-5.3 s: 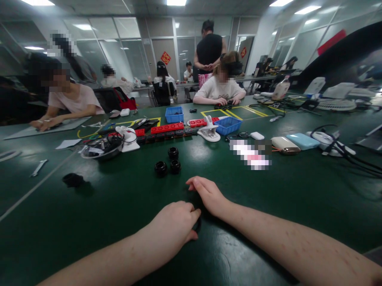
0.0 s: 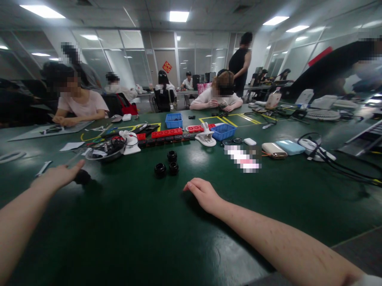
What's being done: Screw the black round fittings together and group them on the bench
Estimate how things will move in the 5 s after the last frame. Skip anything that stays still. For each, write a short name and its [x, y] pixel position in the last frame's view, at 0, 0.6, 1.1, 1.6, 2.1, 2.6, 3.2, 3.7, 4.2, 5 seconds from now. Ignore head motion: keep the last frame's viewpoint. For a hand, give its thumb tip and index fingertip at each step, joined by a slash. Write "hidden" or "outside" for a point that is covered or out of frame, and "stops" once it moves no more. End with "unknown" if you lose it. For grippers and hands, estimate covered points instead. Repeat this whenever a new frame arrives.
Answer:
black round fitting: [172, 156] [172, 156] [170, 155] [175, 153] [195, 154] [199, 184] [166, 232] [165, 224] [167, 216] [166, 219]
left hand: [91, 158]/[82, 165] [184, 230]/[179, 235] [180, 227]/[180, 232] [180, 224]/[181, 231] [179, 229]/[181, 234] [177, 222]/[178, 229] [168, 253]/[170, 202] [166, 238]/[171, 216] [164, 228]/[167, 212] [165, 229]/[169, 211]
right hand: [187, 183]/[184, 192] [191, 172]/[190, 166] [164, 154]/[166, 151] [173, 154]/[174, 153] [192, 156]/[193, 154] [196, 188]/[200, 189] [161, 248]/[166, 241] [156, 238]/[164, 231] [159, 224]/[155, 210] [158, 226]/[149, 209]

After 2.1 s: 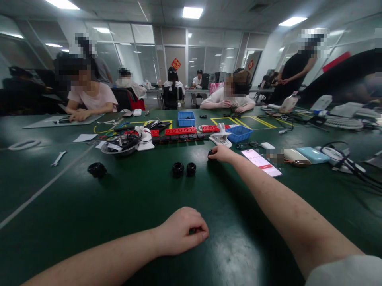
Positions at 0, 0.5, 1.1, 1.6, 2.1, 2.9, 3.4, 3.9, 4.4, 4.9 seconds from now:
black round fitting: [212, 155] [222, 187] [191, 236] [189, 227] [190, 219] [190, 222] [189, 226] [187, 225] [191, 230] [192, 225]
left hand: [207, 234]/[209, 240] [206, 228]/[206, 234] [195, 259]/[195, 205] [192, 242]/[196, 219] [187, 231]/[190, 214] [189, 233]/[192, 214] [190, 235]/[194, 215] [188, 233]/[195, 221] [192, 238]/[197, 217] [194, 241]/[194, 220]
right hand: [209, 157]/[211, 155] [220, 191]/[224, 192] [192, 255]/[196, 247] [187, 243]/[192, 235] [189, 228]/[184, 213] [188, 230]/[179, 211] [198, 233]/[182, 226] [189, 257]/[187, 258] [200, 238]/[187, 219] [188, 246]/[190, 214]

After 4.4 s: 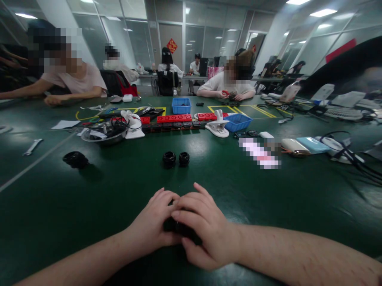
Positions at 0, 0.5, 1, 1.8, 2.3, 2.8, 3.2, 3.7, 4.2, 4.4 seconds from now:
black round fitting: [181, 226] [180, 220] [171, 223] [184, 222] [180, 226] [175, 223] [183, 222] [178, 227] [177, 222] [175, 228]
left hand: [181, 233]/[188, 210] [183, 237]/[184, 214] [185, 243]/[186, 218] [181, 239]/[185, 217] [180, 239]/[187, 216] [180, 234]/[185, 214] [183, 239]/[187, 215] [179, 237]/[188, 215] [181, 235]/[186, 212] [185, 245]/[189, 206]
right hand: [188, 239]/[172, 218] [173, 249]/[180, 209] [186, 248]/[170, 243] [173, 244]/[182, 211] [185, 239]/[170, 219] [183, 245]/[176, 248] [174, 251]/[178, 207] [186, 241]/[173, 229] [185, 242]/[178, 248] [193, 235]/[173, 235]

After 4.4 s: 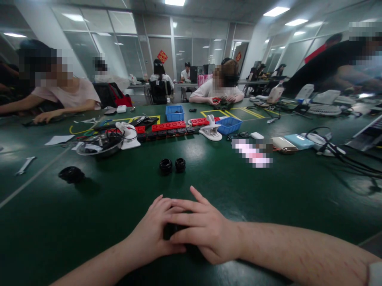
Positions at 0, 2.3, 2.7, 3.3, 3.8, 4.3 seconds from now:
black round fitting: [174, 232] [182, 229] [183, 226] [180, 231] [179, 236] [182, 230]
left hand: [185, 249]/[187, 211] outside [178, 233]/[174, 192] [175, 244]/[189, 216] [179, 248]/[190, 210] [168, 209]/[149, 173]
right hand: [191, 237]/[172, 239] [184, 276]/[170, 222] [172, 250]/[175, 214] [182, 246]/[170, 226] [179, 257]/[167, 239] [186, 241]/[175, 211]

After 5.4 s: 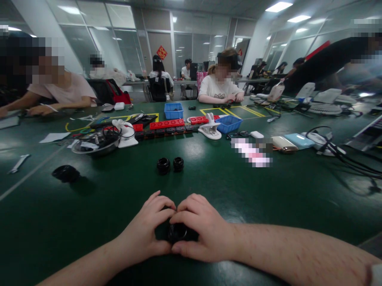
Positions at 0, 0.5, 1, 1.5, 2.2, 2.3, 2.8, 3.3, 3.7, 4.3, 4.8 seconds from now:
black round fitting: [178, 232] [172, 233] [179, 230] [178, 232] [172, 234] [171, 233] [178, 236] [177, 236] [168, 236] [180, 234] [167, 236]
left hand: [175, 248]/[179, 221] [177, 243]/[183, 223] [176, 245]/[183, 222] [179, 248]/[179, 230] [176, 245]/[178, 231] [178, 247]/[178, 231] [180, 249]/[180, 229] [175, 246]/[177, 234] [177, 251]/[176, 235] [178, 250]/[181, 230] [178, 247]/[174, 237]
right hand: [172, 253]/[171, 226] [184, 252]/[175, 253] [183, 255]/[171, 217] [170, 253]/[169, 226] [182, 259]/[172, 256] [183, 263]/[173, 260] [177, 263]/[168, 230] [182, 251]/[169, 237] [183, 256]/[178, 262] [169, 270]/[167, 223] [185, 261]/[166, 260]

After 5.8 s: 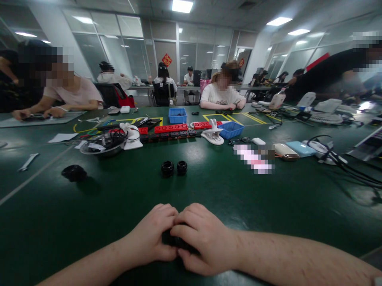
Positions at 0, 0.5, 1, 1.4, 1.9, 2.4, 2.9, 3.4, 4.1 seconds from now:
black round fitting: [176, 239] [171, 237] [181, 248] [181, 244] [175, 241] [172, 238] [176, 241] [172, 236] [186, 234]
left hand: [177, 250]/[178, 237] [179, 249]/[181, 228] [184, 260]/[160, 242] [182, 263]/[187, 221] [180, 249]/[190, 226] [179, 248]/[190, 222] [184, 253]/[192, 219] [180, 253]/[193, 225] [182, 256]/[190, 226]
right hand: [181, 254]/[171, 238] [187, 261]/[174, 256] [188, 259]/[173, 254] [182, 272]/[171, 232] [183, 255]/[173, 245] [187, 268]/[177, 270] [185, 261]/[171, 237] [187, 260]/[173, 252] [197, 187]/[204, 209]

